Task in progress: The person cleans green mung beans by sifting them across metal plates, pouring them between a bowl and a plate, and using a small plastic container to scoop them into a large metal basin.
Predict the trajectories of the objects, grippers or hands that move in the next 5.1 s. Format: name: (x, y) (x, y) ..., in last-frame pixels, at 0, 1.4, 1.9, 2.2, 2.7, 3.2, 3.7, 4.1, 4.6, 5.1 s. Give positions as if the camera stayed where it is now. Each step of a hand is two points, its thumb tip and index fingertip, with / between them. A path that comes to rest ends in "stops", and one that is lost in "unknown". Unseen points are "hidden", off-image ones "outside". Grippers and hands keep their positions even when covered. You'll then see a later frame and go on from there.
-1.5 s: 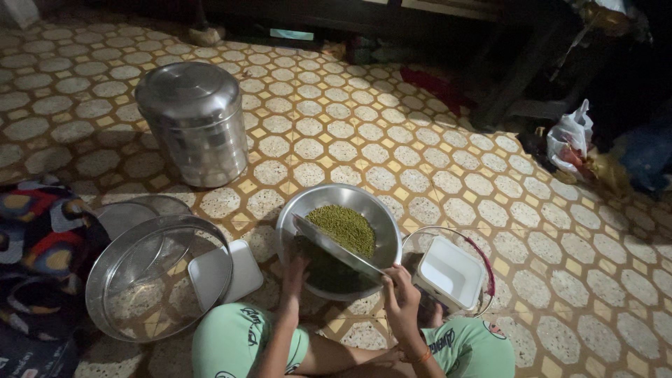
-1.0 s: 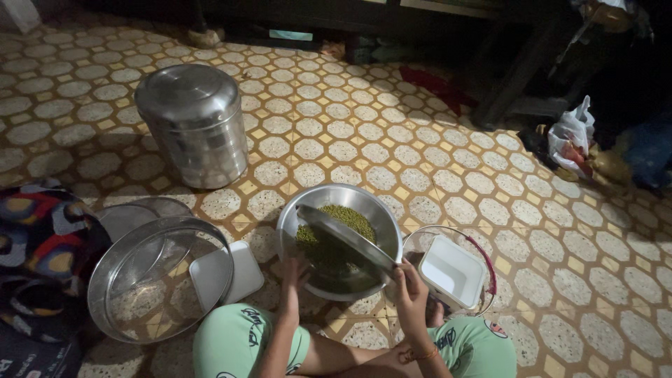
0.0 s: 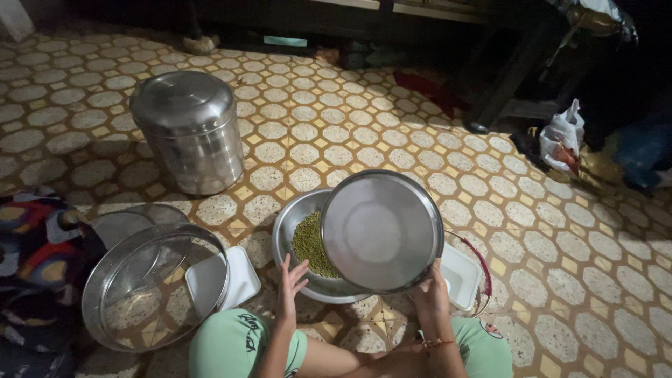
round steel plate: (381, 231) (332, 347) (333, 350) (323, 349) (344, 352) outside stops
large steel basin: (313, 247) (313, 247) (337, 247) (341, 247) (340, 247) (341, 246) (342, 225) (332, 259) (333, 233) (332, 235)
left hand: (279, 267)/(288, 253) (275, 337)/(263, 312) (269, 335)/(257, 312) (267, 339)/(257, 314) (286, 339)/(287, 312) (290, 242)/(274, 239) (281, 221)/(273, 218) (266, 261)/(257, 253) (267, 267)/(258, 259) (266, 271)/(258, 263)
right hand: (437, 260)/(422, 254) (403, 307)/(408, 300) (382, 262)/(378, 264) (385, 256)/(381, 257) (383, 259)/(378, 261) (383, 251)/(379, 252) (393, 240)/(389, 237) (406, 277)/(408, 272) (407, 283)/(412, 271) (401, 301)/(403, 274)

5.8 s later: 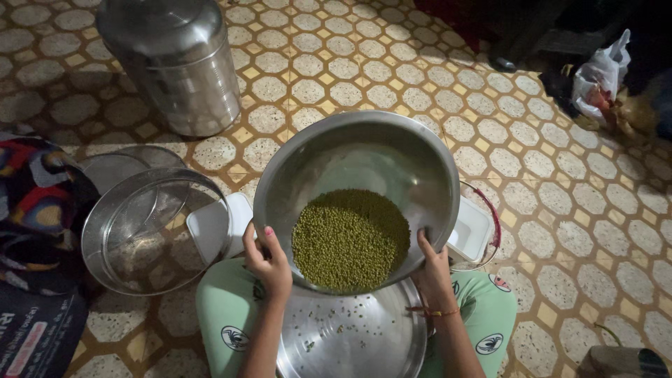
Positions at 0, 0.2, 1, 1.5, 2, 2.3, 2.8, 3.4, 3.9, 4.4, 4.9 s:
round steel plate: (352, 334) (352, 334) (352, 334) (352, 334) (352, 334) (352, 334) (352, 334) (352, 334) (352, 334) (352, 334) (352, 309)
large steel basin: (356, 202) (360, 205) (364, 208) (371, 225) (380, 295) (390, 307) (367, 215) (328, 183) (336, 193) (345, 210) (356, 213)
small white plastic container: (470, 230) (470, 230) (470, 230) (470, 230) (470, 230) (470, 230) (470, 230) (470, 230) (465, 228) (482, 222) (356, 198)
left hand: (268, 230)/(256, 222) (267, 232)/(254, 225) (259, 240)/(253, 230) (257, 254)/(260, 247) (268, 283)/(262, 270) (255, 303)/(262, 282) (265, 213)/(257, 219) (273, 189)/(265, 182) (284, 199)/(274, 190) (291, 209)/(274, 210) (298, 255)/(286, 243)
right hand: (422, 233)/(421, 231) (423, 233)/(421, 229) (424, 236)/(425, 229) (426, 244)/(429, 232) (434, 275)/(441, 253) (443, 278)/(449, 256) (420, 241)/(434, 212) (384, 226)/(386, 206) (420, 217)/(434, 197) (438, 208)/(437, 207) (365, 228)/(360, 209)

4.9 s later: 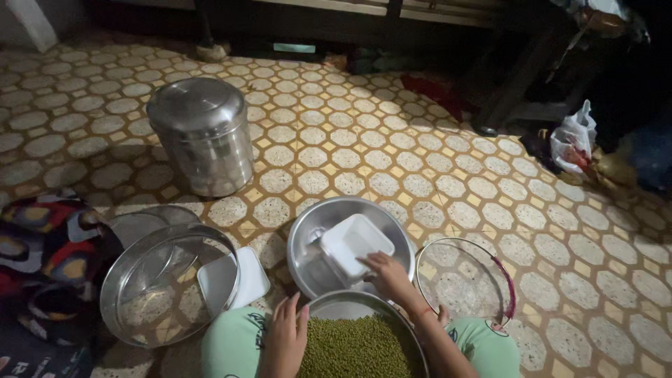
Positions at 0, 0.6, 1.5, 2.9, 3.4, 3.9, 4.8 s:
round steel plate: (355, 341) (359, 348) (360, 319) (357, 304) (360, 296) (353, 291) (355, 287)
small white plastic container: (356, 248) (351, 233) stops
left hand: (305, 308)/(293, 296) (291, 338)/(290, 325) (311, 272)/(317, 253) (307, 260)/(316, 252) (310, 251)/(323, 247) (304, 245)/(319, 241) (310, 243)/(322, 239)
right hand: (368, 279)/(362, 260) (389, 314)/(381, 307) (418, 269)/(403, 267) (411, 263)/(390, 256) (409, 260)/(391, 252) (399, 260)/(386, 249) (397, 247)/(385, 244)

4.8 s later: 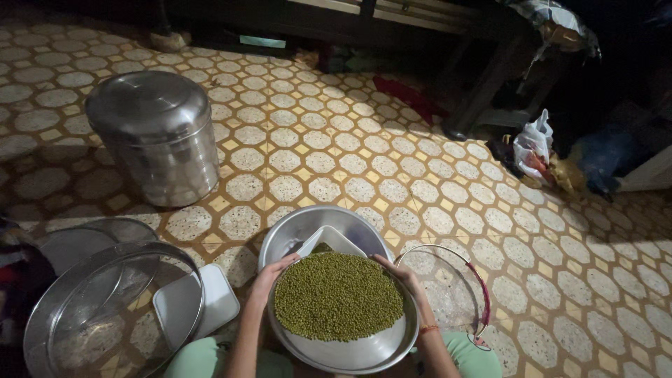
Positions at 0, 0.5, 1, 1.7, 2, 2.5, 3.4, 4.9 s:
left hand: (289, 259)/(302, 254) (288, 264)/(299, 253) (287, 265)/(300, 253) (287, 264)/(301, 255) (287, 263)/(301, 253) (287, 261)/(300, 253) (275, 251)/(294, 247) (275, 253)/(294, 251)

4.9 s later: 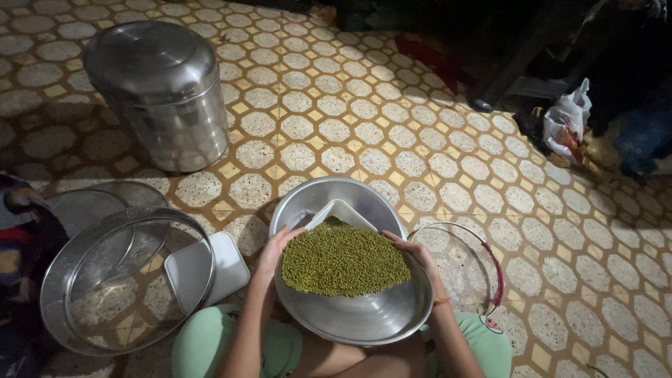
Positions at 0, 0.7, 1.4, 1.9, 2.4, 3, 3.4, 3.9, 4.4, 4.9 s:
round steel plate: (354, 286) (356, 284) (356, 284) (355, 285) (355, 283) (357, 284) (354, 278) (352, 268) (345, 255) (351, 238)
left hand: (283, 228)/(302, 227) (285, 230)/(306, 233) (282, 228)/(297, 227) (284, 228)/(302, 231) (281, 230)/(296, 227) (285, 231)/(306, 232) (287, 231)/(303, 230) (294, 241)/(305, 241) (286, 229)/(295, 224) (296, 231)/(302, 217)
right hand: (398, 245)/(383, 233) (398, 243)/(384, 233) (399, 240)/(383, 234) (398, 241)/(382, 234) (401, 242)/(383, 235) (399, 241)/(380, 237) (401, 240)/(385, 236) (414, 240)/(400, 239) (412, 234)/(396, 233) (402, 219)/(383, 216)

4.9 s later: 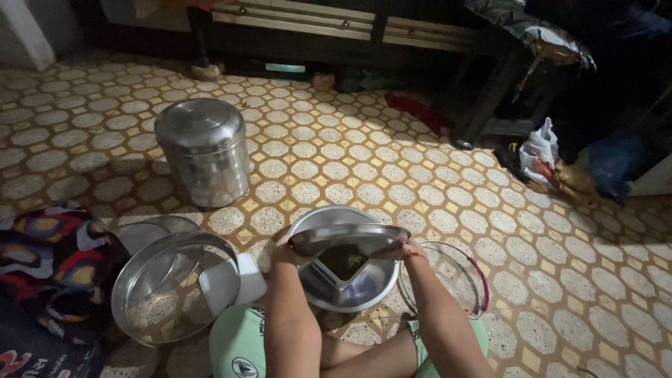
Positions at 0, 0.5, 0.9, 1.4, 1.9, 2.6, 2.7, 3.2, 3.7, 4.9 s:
round steel plate: (349, 239) (353, 252) (354, 278) (356, 282) (354, 230) (329, 309) (330, 325) (337, 336) (340, 328) (342, 338)
small white plastic container: (342, 264) (342, 264) (342, 264) (342, 264) (342, 264) (342, 264) (342, 264) (337, 252) (341, 249) (429, 267)
left hand: (305, 236)/(310, 227) (314, 234)/(312, 223) (315, 230)/(325, 233) (327, 231)/(335, 243) (302, 188)/(323, 188) (272, 281)/(267, 261) (273, 319)/(262, 299) (281, 343)/(267, 321) (289, 340)/(271, 315) (278, 349)/(276, 321)
right hand: (386, 220)/(372, 221) (398, 235)/(389, 237) (391, 264)/(382, 273) (400, 280)/(392, 283) (379, 257)/(369, 258) (387, 298)/(378, 301) (393, 305)/(385, 309) (365, 257)/(373, 258) (361, 247)/(353, 246) (460, 270)/(456, 268)

